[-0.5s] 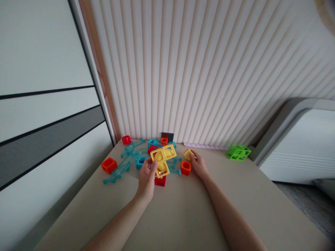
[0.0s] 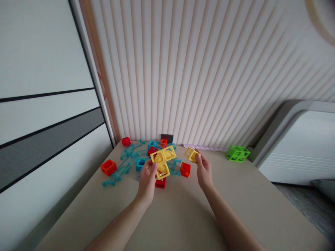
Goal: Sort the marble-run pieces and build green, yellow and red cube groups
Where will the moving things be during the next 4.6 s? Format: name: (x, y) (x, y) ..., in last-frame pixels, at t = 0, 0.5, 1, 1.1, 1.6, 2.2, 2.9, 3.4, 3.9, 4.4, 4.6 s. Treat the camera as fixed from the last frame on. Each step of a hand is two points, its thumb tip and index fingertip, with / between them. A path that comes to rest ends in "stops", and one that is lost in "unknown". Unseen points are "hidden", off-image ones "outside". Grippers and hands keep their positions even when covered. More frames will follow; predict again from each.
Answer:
yellow multi-cube block: (163, 160) (166, 162) (167, 162) (165, 161) (168, 163) (171, 165) (169, 170) stops
single yellow cube: (193, 155) (182, 170) (182, 169) (182, 170) (186, 168) (180, 171) hidden hidden hidden hidden hidden
left hand: (157, 162)/(158, 161) (159, 163)/(166, 162) (163, 164)/(167, 158) (161, 163)/(166, 159) (165, 165)/(168, 161) (164, 165)/(164, 164) (171, 172)/(165, 162) stops
right hand: (198, 154)/(193, 149) (183, 168)/(182, 164) (182, 169)/(176, 163) (182, 168)/(177, 163) (195, 168)/(182, 160) (190, 169)/(183, 159) (179, 172)/(173, 166) stops

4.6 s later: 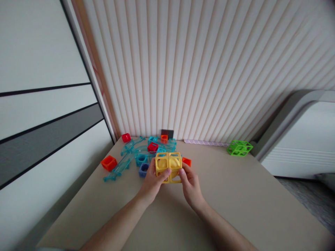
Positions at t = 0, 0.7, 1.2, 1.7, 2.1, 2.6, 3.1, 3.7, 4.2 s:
yellow multi-cube block: (168, 166) (172, 166) (173, 164) (174, 164) (171, 165) (174, 168) (173, 167) (172, 166) (175, 168)
left hand: (170, 169)/(164, 158) (176, 175)/(166, 154) (175, 175)/(164, 154) (176, 177)/(165, 155) (173, 179)/(163, 155) (176, 186)/(166, 157) (175, 184)/(164, 156) (176, 183)/(163, 156) (177, 180)/(167, 158)
right hand: (179, 168)/(173, 163) (184, 165)/(178, 166) (185, 166)/(180, 159) (187, 168)/(183, 156) (185, 177)/(183, 157) (185, 189)/(189, 159) (182, 187)/(184, 160) (181, 183)/(183, 161) (180, 181)/(184, 161)

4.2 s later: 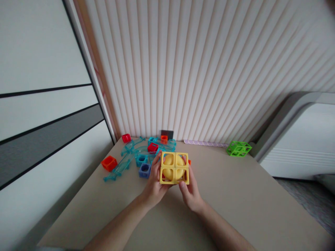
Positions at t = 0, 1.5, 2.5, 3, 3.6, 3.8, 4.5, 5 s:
yellow multi-cube block: (174, 168) (171, 168) (173, 167) (172, 166) (174, 167) (171, 161) (198, 150) (254, 159)
left hand: (176, 180)/(166, 158) (174, 172)/(166, 158) (166, 164)/(167, 155) (164, 163)/(166, 155) (167, 165)/(168, 157) (166, 166)/(162, 155) (170, 172)/(174, 165) (174, 178)/(181, 183)
right hand: (179, 181)/(184, 161) (179, 174)/(183, 159) (186, 166)/(184, 157) (184, 166)/(183, 155) (187, 167)/(187, 155) (180, 170)/(186, 156) (189, 162)/(215, 148) (240, 162)/(272, 162)

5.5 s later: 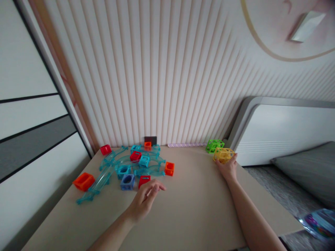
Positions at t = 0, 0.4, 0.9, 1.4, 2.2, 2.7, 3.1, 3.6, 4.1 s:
red cube: (144, 181) (144, 181) (144, 181) (144, 181) (144, 181) (144, 181) (138, 186) (155, 172) (154, 171)
left hand: (158, 186)/(165, 190) (159, 185)/(165, 191) (160, 187)/(165, 193) (161, 189)/(166, 194) (163, 194)/(166, 199) (141, 171)/(144, 178) (148, 177)/(151, 182) (148, 174)/(147, 164) (153, 177)/(152, 166)
right hand: (214, 158)/(236, 153) (213, 158)/(235, 154) (213, 158)/(235, 154) (213, 158)/(235, 154) (170, 171)/(164, 168) (147, 188)/(142, 181) (147, 189)/(141, 180) (163, 178)/(160, 169) (159, 179)/(162, 165)

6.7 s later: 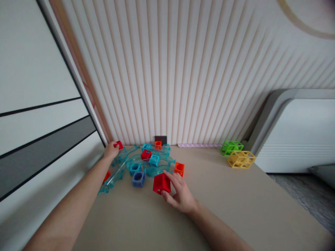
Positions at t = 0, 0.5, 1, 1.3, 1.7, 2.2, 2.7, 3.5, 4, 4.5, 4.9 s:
red cube: (162, 183) (162, 184) (161, 185) (161, 183) (161, 183) (167, 175) (181, 166) (171, 171) (162, 170) stops
red cube: hidden hidden hidden (120, 142) (123, 143) (140, 144) (164, 179) (166, 187) (162, 185) stops
right hand: (164, 192)/(163, 172) (163, 192)/(162, 172) (162, 193)/(162, 173) (163, 192)/(162, 172) (164, 190)/(162, 171) (168, 181)/(171, 164) (181, 168)/(183, 157) (173, 174)/(175, 162) (169, 178)/(169, 165) (166, 178)/(164, 173) (166, 179)/(164, 175)

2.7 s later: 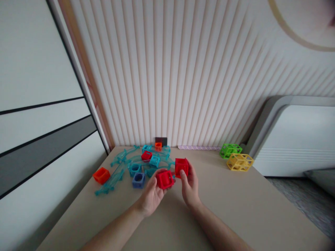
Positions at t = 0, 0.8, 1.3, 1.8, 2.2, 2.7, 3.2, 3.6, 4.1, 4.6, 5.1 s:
red cube: (182, 168) (173, 173) (163, 171) (162, 170) (163, 171) (164, 171) (165, 172) (164, 172) (165, 174) (162, 175) (162, 180)
red cube: (165, 180) (168, 188) (164, 186) (162, 186) (163, 187) (163, 187) (164, 189) (164, 189) (164, 190) (162, 192) (160, 197)
left hand: (158, 176)/(166, 171) (171, 187)/(172, 178) (165, 182)/(168, 171) (163, 177)/(165, 173) (164, 178)/(165, 173) (161, 177)/(166, 174) (162, 180)/(166, 175) (161, 181)/(165, 173) (162, 183)/(166, 174) (161, 182)/(166, 176) (157, 188)/(165, 182)
right hand: (183, 169)/(184, 159) (174, 175)/(176, 164) (170, 180)/(170, 167) (167, 179)/(165, 174) (167, 180)/(165, 176) (167, 180)/(165, 176) (168, 182)/(166, 175) (168, 184)/(165, 175) (168, 183)/(165, 175) (172, 182)/(165, 177) (152, 154)/(152, 155)

